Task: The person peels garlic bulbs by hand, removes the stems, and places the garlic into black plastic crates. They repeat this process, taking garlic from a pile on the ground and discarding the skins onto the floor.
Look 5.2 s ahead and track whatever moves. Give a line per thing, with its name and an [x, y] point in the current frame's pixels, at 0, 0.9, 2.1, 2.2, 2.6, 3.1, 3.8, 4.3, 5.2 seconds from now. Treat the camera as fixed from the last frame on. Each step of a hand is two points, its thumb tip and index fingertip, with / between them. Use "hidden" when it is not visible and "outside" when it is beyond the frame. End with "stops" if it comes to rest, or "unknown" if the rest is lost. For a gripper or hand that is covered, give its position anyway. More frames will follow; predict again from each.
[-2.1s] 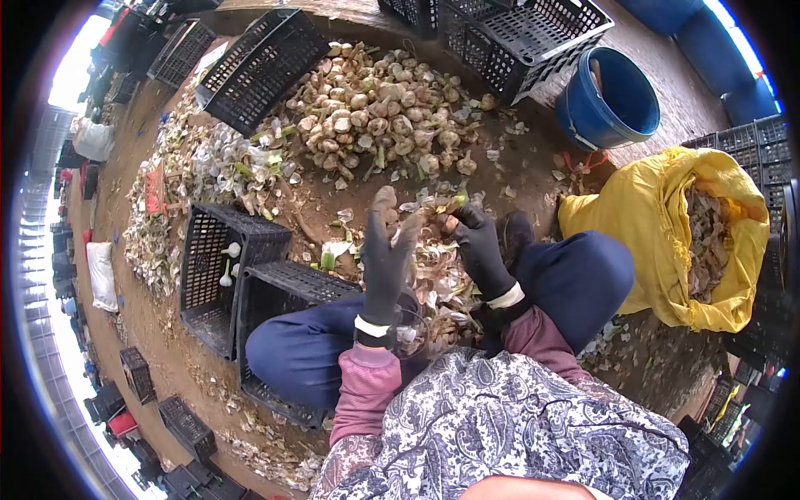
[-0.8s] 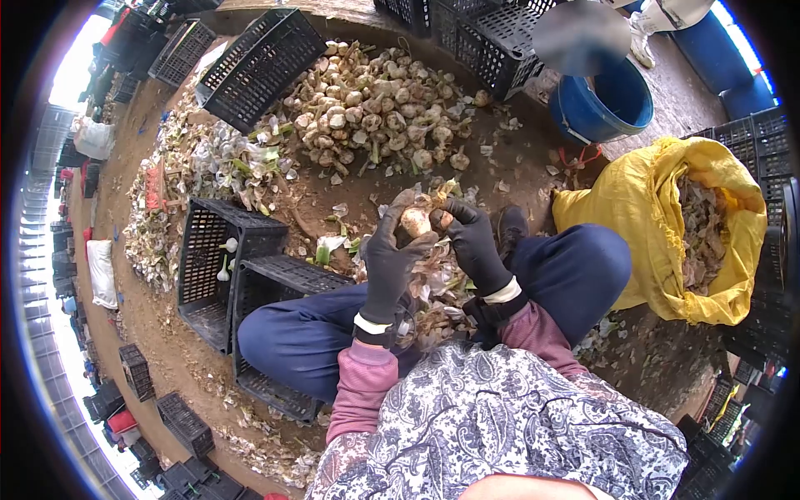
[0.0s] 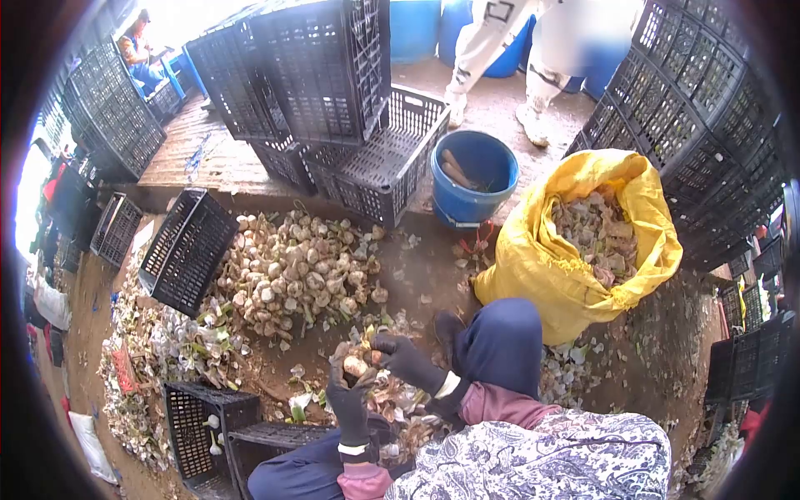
garlic bulb with thin green stem: [355, 365] [371, 348] [375, 347] [373, 350] [379, 348] [381, 336] [383, 332] [379, 339] [380, 315]
left hand: [374, 370]/[347, 347] [346, 379]/[353, 365] [357, 381]/[356, 366] [358, 385]/[358, 370] [363, 373]/[363, 360] [355, 378]/[354, 364] [353, 379]/[348, 372] [352, 373]/[340, 363] [368, 382]/[362, 371]
right hand: [367, 358]/[365, 352] [372, 363]/[368, 359] [380, 374]/[370, 360] [377, 383]/[366, 367] [379, 361]/[375, 353] [391, 375]/[376, 356] [365, 381]/[355, 351] [368, 378]/[357, 348] [376, 352]/[365, 337]

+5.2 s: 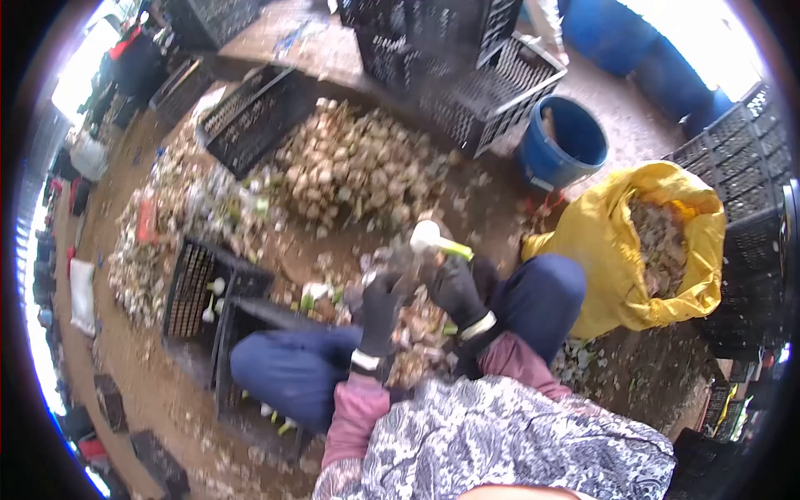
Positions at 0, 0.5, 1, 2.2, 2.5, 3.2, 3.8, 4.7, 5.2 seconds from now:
garlic bulb with thin green stem: [426, 236] [380, 266] [396, 262] [194, 304] [220, 306] [220, 306] [220, 306] [220, 306] hidden
garlic bulb with short green stem: hidden hidden hidden hidden hidden [348, 190] [400, 257] [391, 268] [398, 271]
left hand: [403, 286]/[400, 273] [387, 270]/[386, 252] [375, 269]/[382, 251] [202, 266]/[209, 251] [320, 221]/[320, 215] [358, 185]/[338, 196] [415, 271]/[390, 239] [408, 282]/[381, 250] [402, 283]/[395, 250]
right hand: [428, 255]/[421, 238] [401, 282]/[400, 256] [415, 266]/[415, 250] [404, 270]/[397, 261] [407, 267]/[400, 258] [424, 250]/[420, 246] [422, 253]/[416, 243] [407, 261]/[400, 256] [416, 266]/[417, 247]

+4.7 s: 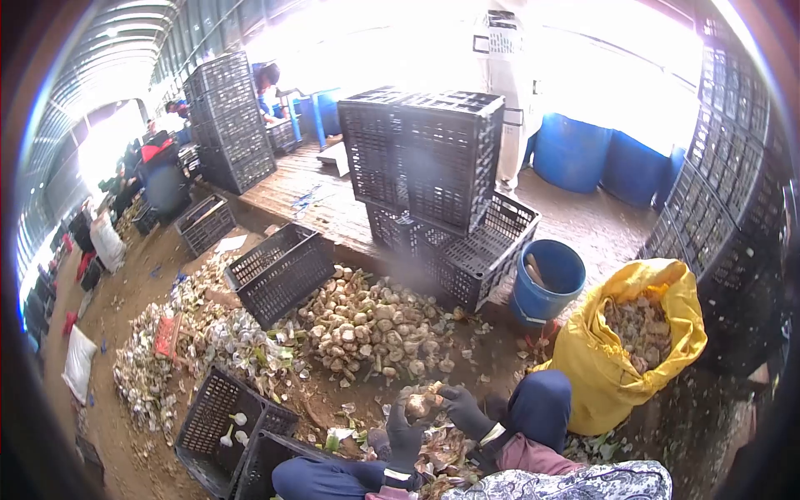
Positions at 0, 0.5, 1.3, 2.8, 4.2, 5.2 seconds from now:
left hand: [433, 415]/[408, 392] [428, 414]/[421, 391] [431, 405]/[417, 384] [395, 400]/[402, 387] [441, 411]/[420, 391] [420, 410]/[418, 394]

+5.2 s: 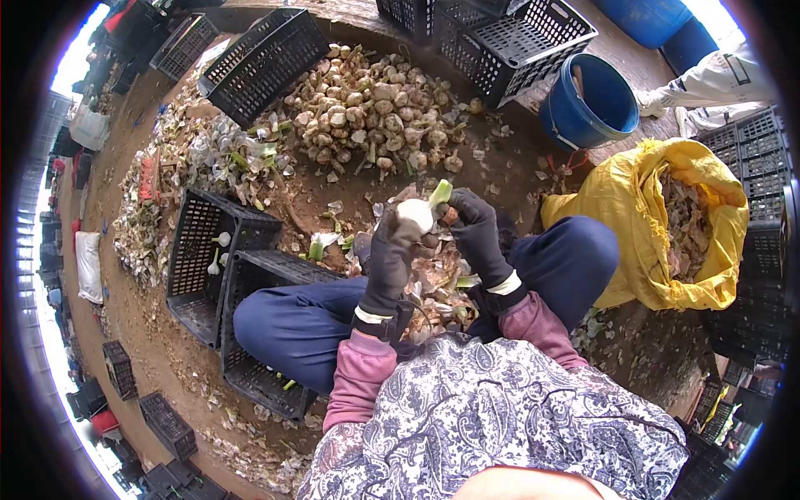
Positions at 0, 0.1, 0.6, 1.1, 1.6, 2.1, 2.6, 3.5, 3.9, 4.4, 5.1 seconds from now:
garlic bulb with short green stem: [415, 216] [408, 213] [414, 234] [425, 218] [426, 216] [426, 213] [424, 215] [419, 208] [402, 214] [352, 212] hidden
left hand: [411, 227]/[411, 203] [388, 216]/[409, 202] [384, 220]/[420, 209] [423, 228]/[413, 210] [408, 218]/[407, 214] [413, 214]/[408, 209] [413, 216]/[409, 206] [423, 219]/[413, 189] [381, 211]/[392, 195] [328, 217]/[346, 198] [354, 174]/[355, 167]
right hand: [442, 212]/[439, 202] [435, 217]/[434, 207] [440, 233]/[440, 211] [421, 237]/[421, 197] [422, 232]/[422, 196] [419, 230]/[421, 191] [421, 232]/[419, 195] [422, 232]/[424, 179] [426, 221]/[419, 196] [440, 205]/[432, 196] [435, 218]/[427, 200]

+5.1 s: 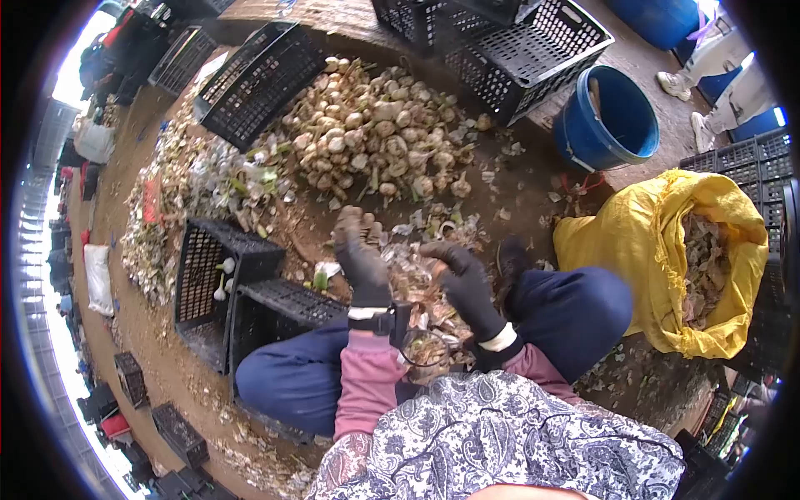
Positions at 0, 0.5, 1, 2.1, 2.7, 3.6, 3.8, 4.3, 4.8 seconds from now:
garlic bulb with thick green stem: hidden [416, 166] [444, 226] [474, 259] [420, 274] [394, 332] [406, 330] [378, 319] [388, 327]
left hand: [349, 222]/[351, 212] [433, 205]/[425, 177] [440, 222]/[445, 212] [505, 265]/[499, 236] [417, 285]/[422, 265] [415, 349]/[388, 315] [435, 348]/[392, 317] [393, 338]/[366, 308] [354, 343]/[388, 315]
right hand: [436, 270]/[428, 251] [454, 264]/[457, 232] [468, 246]/[469, 228] [492, 247]/[481, 239] [461, 302]/[447, 289] [444, 334]/[434, 304] [429, 321]/[418, 305] [405, 305]/[403, 301] [418, 287]/[413, 273]

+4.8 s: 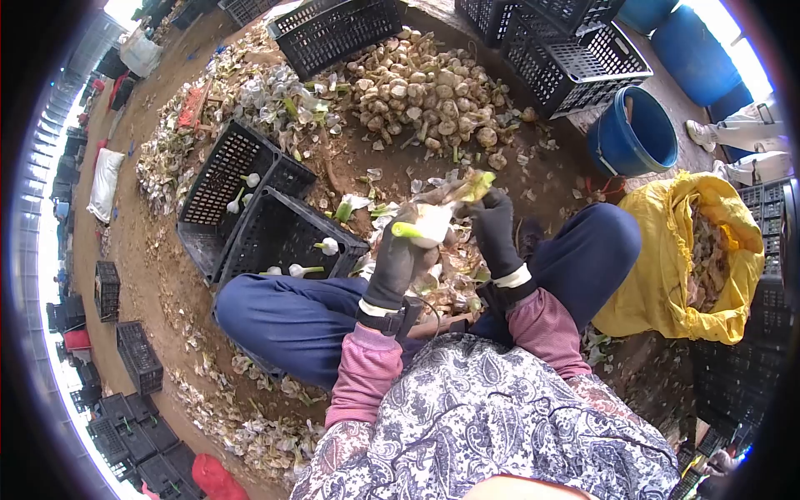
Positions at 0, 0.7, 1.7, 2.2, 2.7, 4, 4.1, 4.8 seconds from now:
garlic bulb with thick green stem: [430, 224] [445, 210] [476, 181] [476, 180] [413, 207] hidden hidden hidden
small brownish garlic bulb: hidden hidden hidden hidden hidden [440, 144] [446, 154] [478, 192]
left hand: [404, 213]/[438, 204] [441, 223]/[432, 192] [440, 214]/[437, 203] [458, 216]/[452, 209] [401, 203]/[407, 184] [447, 157]/[442, 149] [455, 156]/[449, 152] [490, 217]/[473, 173]
right hand: [463, 199]/[462, 186] [437, 237]/[443, 187] [481, 202]/[469, 180] [474, 197]/[463, 179] [480, 215]/[474, 191] [508, 199]/[504, 178] [507, 198]/[503, 177] [505, 188]/[488, 177]

